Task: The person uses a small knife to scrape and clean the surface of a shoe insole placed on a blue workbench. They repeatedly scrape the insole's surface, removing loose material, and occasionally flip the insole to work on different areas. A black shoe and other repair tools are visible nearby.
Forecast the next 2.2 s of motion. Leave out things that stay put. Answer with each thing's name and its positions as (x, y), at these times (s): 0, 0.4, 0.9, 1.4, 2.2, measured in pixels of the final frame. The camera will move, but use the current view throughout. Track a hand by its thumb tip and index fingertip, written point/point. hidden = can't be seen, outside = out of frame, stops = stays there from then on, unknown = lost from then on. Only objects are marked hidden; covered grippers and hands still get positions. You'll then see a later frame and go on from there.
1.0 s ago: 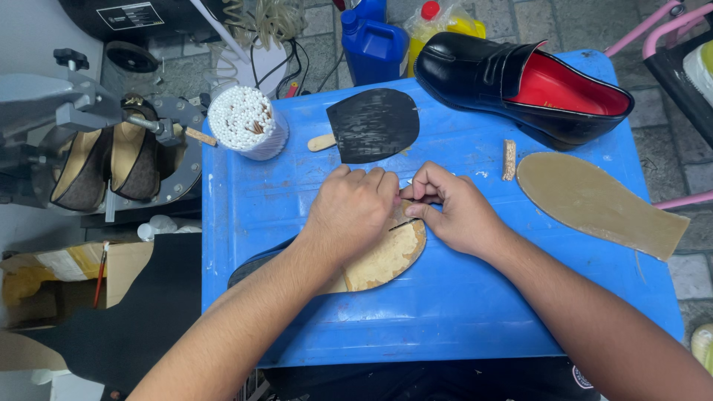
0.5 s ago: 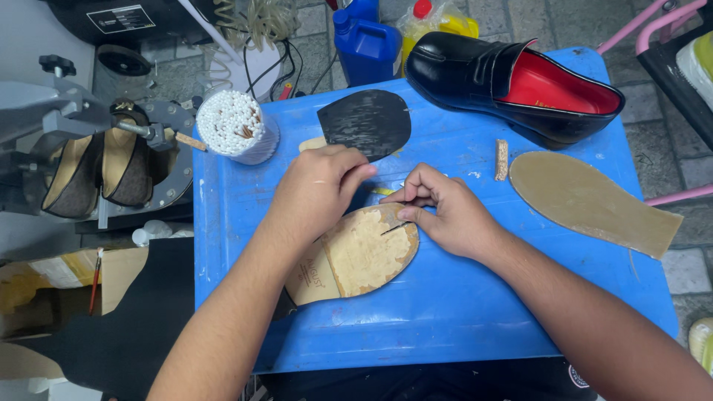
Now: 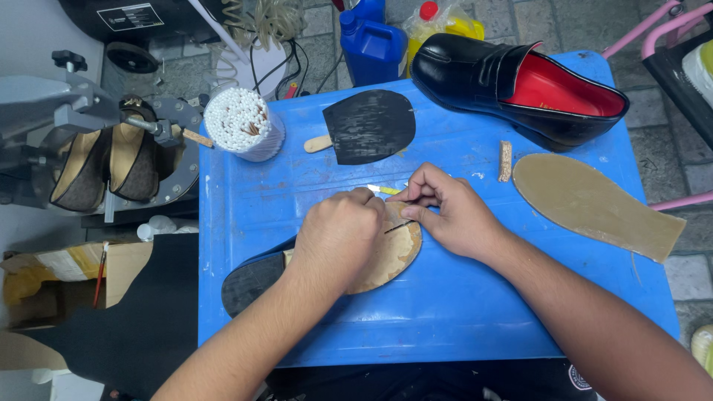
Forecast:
left hand: (368, 219)/(365, 216) (377, 215)/(371, 210) (382, 214)/(371, 205) (388, 229)/(384, 231) (383, 211)/(373, 201)
right hand: (405, 210)/(412, 199) (407, 218)/(414, 201) (409, 223)/(404, 202) (415, 222)/(404, 203) (407, 224)/(400, 206)

